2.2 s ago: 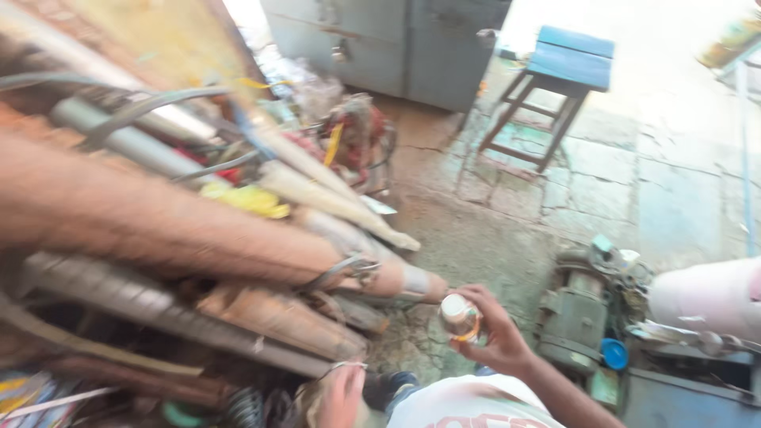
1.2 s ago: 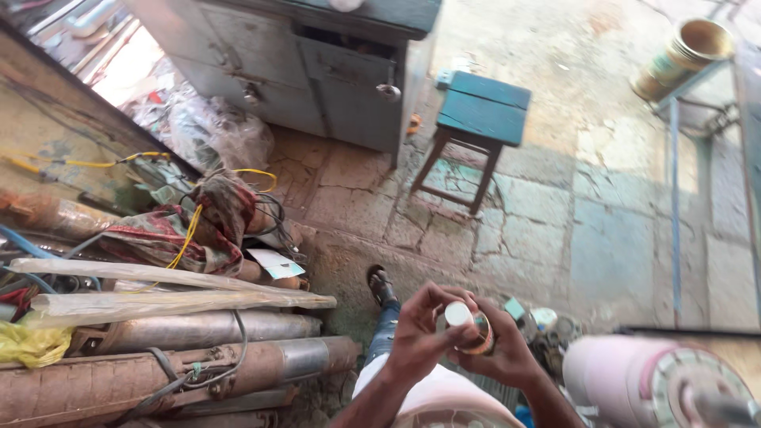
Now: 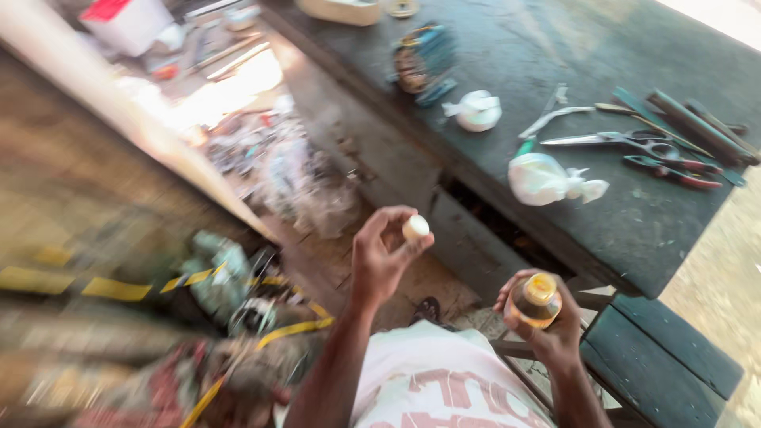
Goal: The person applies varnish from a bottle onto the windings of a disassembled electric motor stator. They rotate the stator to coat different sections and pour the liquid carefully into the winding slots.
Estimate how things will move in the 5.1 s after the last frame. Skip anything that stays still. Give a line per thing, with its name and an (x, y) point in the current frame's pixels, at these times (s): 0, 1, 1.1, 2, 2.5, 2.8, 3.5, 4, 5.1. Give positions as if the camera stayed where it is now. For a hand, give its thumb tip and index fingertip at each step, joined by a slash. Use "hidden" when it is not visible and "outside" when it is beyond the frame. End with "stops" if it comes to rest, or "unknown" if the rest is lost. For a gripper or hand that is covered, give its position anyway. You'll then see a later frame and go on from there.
varnish bottle with red and white label: (535, 302) (480, 12) outside outside outside (498, 1) outside outside (510, 28)
small white bottle cap: (416, 227) (472, 107) stops
blue motor stator with wires: (424, 59) (424, 59) (405, 58) (396, 76) (419, 81) (432, 70) (437, 60) (436, 46) (441, 11)
left hand: (428, 239)/(416, 218) (374, 37)/outside (374, 31)/outside (405, 30)/(415, 8) (423, 15)/(426, 9) (435, 18)/(438, 6) (441, 17)/(449, 13) (440, 15)/(452, 12) (441, 0)/(453, 15)
right hand: (505, 318)/(519, 274) (479, 67)/(510, 60) (452, 51)/(487, 43) (452, 39)/(499, 17) (478, 63)/(524, 41) (515, 52)/(532, 49) (524, 42)/(529, 38) (516, 21)/(517, 24) (530, 88)/(517, 77)

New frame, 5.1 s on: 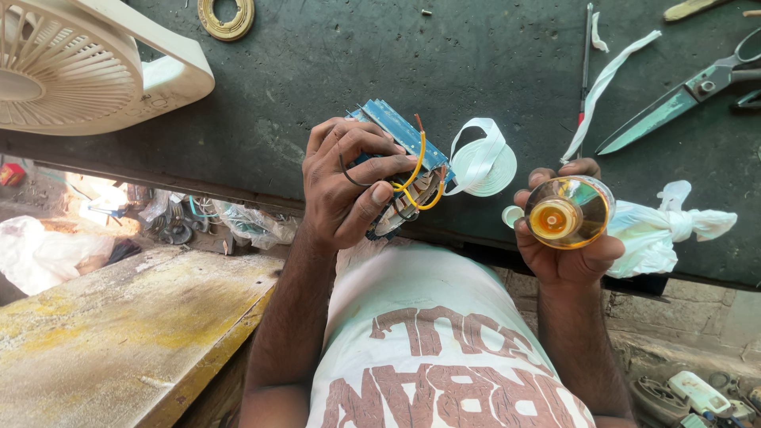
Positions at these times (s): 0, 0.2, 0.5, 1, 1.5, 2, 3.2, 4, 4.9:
varnish bottle with red and white label: (568, 213) (571, 208) (566, 201) (566, 119) (536, 61) (536, 61) (536, 61) hidden hidden
blue motor stator with wires: (390, 169) (393, 169) (389, 172) (383, 179) (369, 169) stops
rusty metal pipe: outside outside outside outside outside outside (723, 209) (578, 340) (537, 285)
flat dark metal blade strip: (729, 9) (729, 9) (729, 9) (729, 9) (729, 9) outside (664, 232) (442, 302) (416, 257)
left hand: (390, 183)/(414, 159) (385, 184)/(411, 162) (390, 184)/(412, 166) (393, 231)/(385, 195) (285, 260)/(278, 213) (322, 247)/(311, 231) (559, 327)/(549, 266) (439, 348)/(455, 352) (423, 273)/(442, 278)
right hand: (625, 245)/(571, 183) (626, 242)/(573, 177) (581, 241)/(574, 172) (495, 141)/(560, 72) (577, 87)/outside (690, 2)/outside (757, 233)/(704, 154) (600, 311)/(582, 307) (508, 294)/(532, 254)

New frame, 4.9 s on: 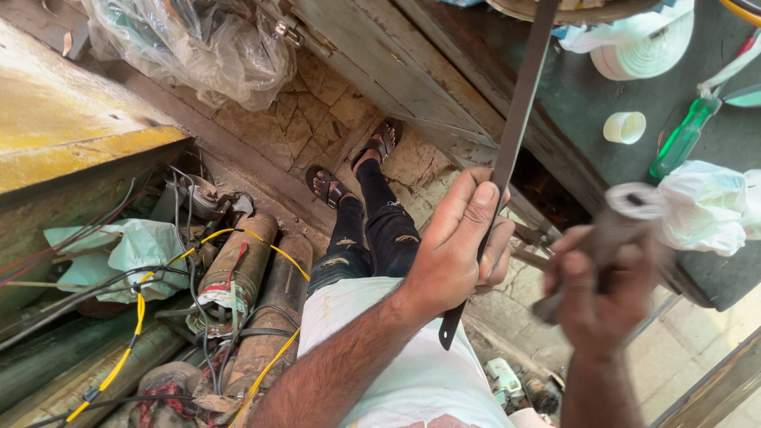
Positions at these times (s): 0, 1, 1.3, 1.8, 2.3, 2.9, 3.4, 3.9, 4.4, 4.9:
rusty metal pipe: (602, 247) (579, 112) (549, 105) (505, 136) (546, 185) (541, 136) (551, 178) (542, 186) (530, 87) (549, 98)
flat dark metal blade strip: (504, 160) (474, 166) (464, 161) (460, 155) (475, 153) (474, 154) (485, 149) (474, 152) stops
left hand: (485, 190)/(507, 205) (471, 163)/(493, 182) (456, 153)/(478, 179) (452, 152)/(476, 173) (471, 166)/(498, 178) (466, 169)/(493, 188) (473, 172)/(492, 185) (463, 165)/(487, 176) (459, 170)/(483, 191) (461, 174)/(484, 189)
right hand: (581, 250)/(633, 210) (559, 153)/(628, 89) (552, 147)/(594, 86) (504, 171)/(520, 107) (533, 192)/(566, 147) (536, 159)/(576, 114) (531, 187)/(577, 143) (522, 200)/(565, 153) (528, 132)/(590, 60) (540, 139)/(592, 77)

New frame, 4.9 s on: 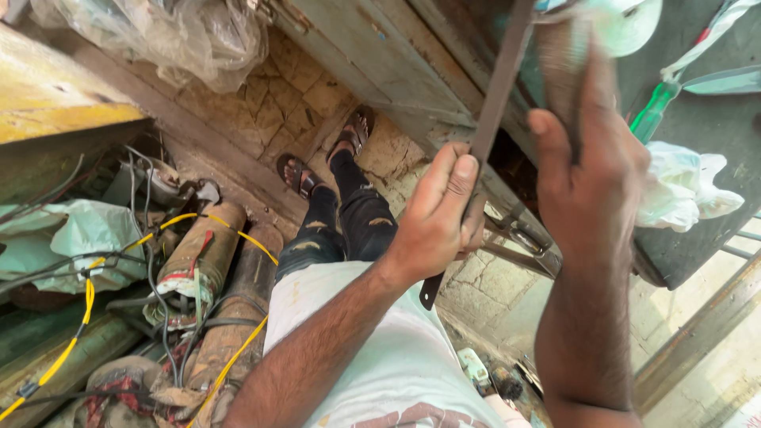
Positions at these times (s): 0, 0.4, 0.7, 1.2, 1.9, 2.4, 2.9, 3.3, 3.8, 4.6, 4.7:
rusty metal pipe: (561, 83) (585, 148) (562, 161) (527, 78) (528, 238) (693, 246) outside (757, 41) (747, 82) stops
flat dark metal blade strip: (485, 137) (489, 137) (484, 124) (473, 146) (489, 213) (676, 247) outside outside outside stops
left hand: (468, 157)/(488, 175) (473, 160)/(490, 176) (468, 138)/(487, 151) (461, 126)/(482, 157) (455, 257)/(456, 262) (563, 272)/(551, 259) (645, 59)/outside (519, 15)/outside outside outside outside
right hand: (547, 126)/(604, 65) (556, 163)/(612, 121) (537, 173)/(591, 131) (524, 129)/(569, 57) (507, 244)/(518, 207) (647, 242)/(689, 237) outside (741, 51)/outside (713, 1)/outside outside outside

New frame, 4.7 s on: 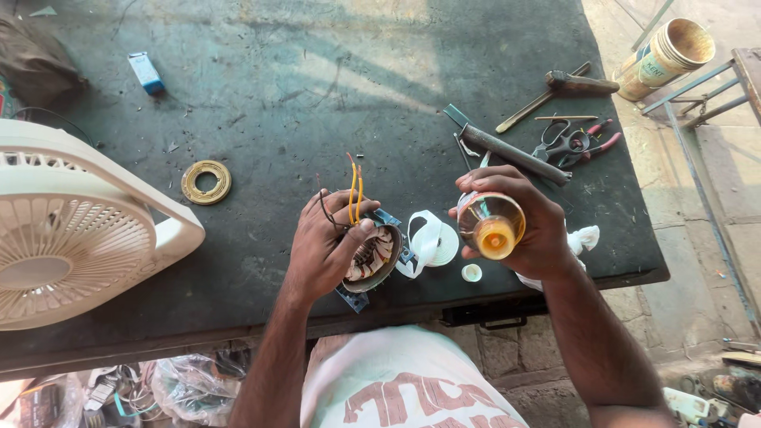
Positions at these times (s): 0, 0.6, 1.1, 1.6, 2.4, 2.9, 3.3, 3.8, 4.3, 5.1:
varnish bottle with red and white label: (491, 224) (477, 238) (496, 227) (494, 230) (457, 229) (451, 231) (456, 214) (462, 214) (460, 207) (450, 205)
blue motor stator with wires: (366, 254) (372, 249) (371, 248) (378, 256) (394, 252) (395, 251) (393, 251) (394, 252) (396, 249) (395, 246)
left hand: (368, 221)/(376, 206) (377, 223)/(382, 216) (374, 220)/(376, 211) (396, 234)/(397, 208) (398, 207)/(402, 196) (396, 204)/(401, 191) (397, 204)/(402, 193) (391, 195)/(398, 190) (387, 192)/(394, 205) (383, 189)/(390, 202)
right hand: (463, 252)/(474, 186) (484, 276)/(507, 215) (550, 234)/(501, 201) (539, 238)/(511, 199) (468, 255)/(500, 193) (461, 259)/(495, 193) (465, 240)/(501, 177) (472, 241)/(510, 179) (470, 237)/(504, 175) (459, 235)/(497, 166)

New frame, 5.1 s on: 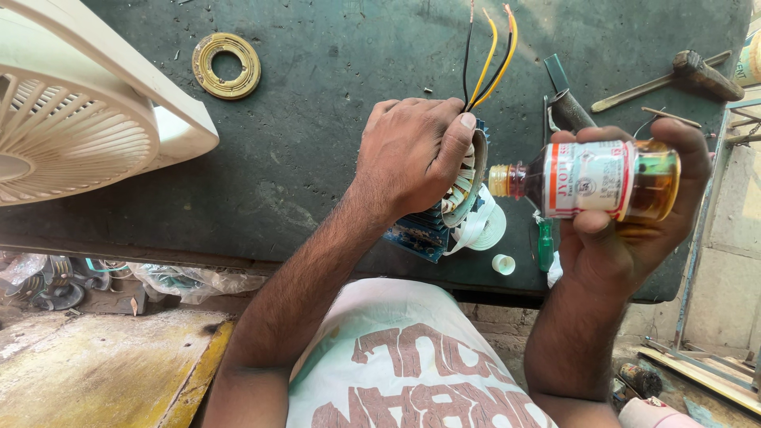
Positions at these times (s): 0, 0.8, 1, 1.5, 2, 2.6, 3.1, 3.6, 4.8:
varnish bottle with red and white label: (594, 181) (591, 148) (595, 142) (599, 140) (599, 137) (591, 132) (581, 128) (543, 145) (540, 172)
blue motor stator with wires: (438, 185) (431, 182) (430, 185) (437, 178) (440, 177) (440, 179) (440, 174) (441, 173) (441, 214)
left hand: (463, 118)/(455, 132) (458, 106)/(454, 140) (456, 103)/(448, 139) (442, 96)/(445, 129) (435, 93)/(441, 123) (428, 96)/(433, 114) (420, 106)/(429, 98) (414, 101)/(419, 89) (402, 182)/(418, 144)
right hand: (584, 221)/(661, 135) (579, 184)/(657, 104) (584, 176)/(664, 95) (583, 178)/(670, 92) (583, 178)/(666, 94) (570, 170)/(658, 80) (600, 149)/(628, 74) (604, 151)/(528, 127) (558, 204)/(585, 125)

